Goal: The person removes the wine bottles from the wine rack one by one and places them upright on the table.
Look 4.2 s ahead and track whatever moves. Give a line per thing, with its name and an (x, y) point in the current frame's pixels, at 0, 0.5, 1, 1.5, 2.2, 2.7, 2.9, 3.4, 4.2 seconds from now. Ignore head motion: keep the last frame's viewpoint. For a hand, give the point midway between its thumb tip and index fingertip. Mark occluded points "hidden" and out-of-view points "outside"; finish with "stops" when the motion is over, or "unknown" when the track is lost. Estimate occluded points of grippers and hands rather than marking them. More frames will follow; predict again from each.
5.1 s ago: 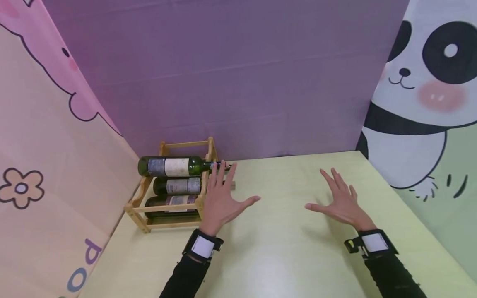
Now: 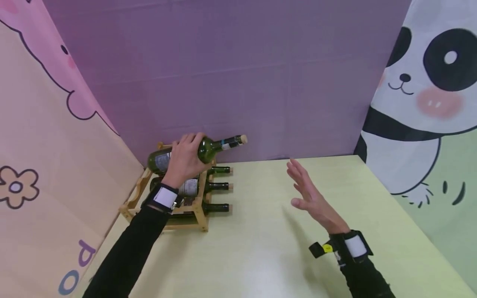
green wine bottle with cream label: (195, 153) (208, 153) (224, 157) (240, 167) (254, 187) (268, 195) (271, 197) (275, 200) (279, 204)
left hand: (211, 150) (223, 150) (238, 153) (252, 164) (266, 183) (279, 192) (282, 193) (286, 198) (280, 202)
right hand: (291, 177) (291, 172) (291, 168) (290, 162) (278, 157) (263, 161) (260, 167) (271, 175) (280, 177)

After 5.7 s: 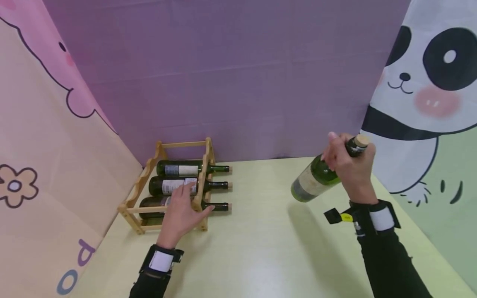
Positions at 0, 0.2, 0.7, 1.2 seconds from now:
green wine bottle with cream label: (324, 171) (328, 167) (328, 160) (327, 153)
left hand: (205, 195) (204, 199) (201, 207) (201, 206)
right hand: (333, 147) (336, 142) (334, 131) (329, 124)

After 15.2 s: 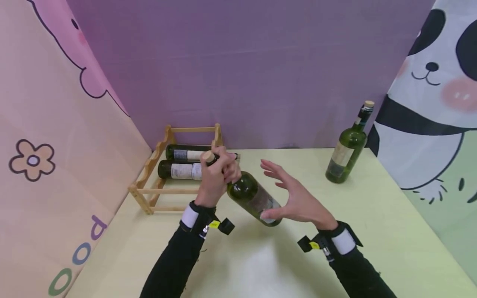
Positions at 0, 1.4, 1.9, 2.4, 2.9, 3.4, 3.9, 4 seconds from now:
olive wine bottle with purple label: (248, 193) (257, 196) (261, 193) (273, 187) (283, 181) (296, 170) (320, 157) (325, 155)
left hand: (229, 162) (248, 167) (258, 166) (256, 170) (233, 173) (212, 177) (210, 190) (209, 193)
right hand: (262, 186) (244, 198) (249, 190) (260, 187) (273, 180) (287, 169) (310, 153) (316, 151)

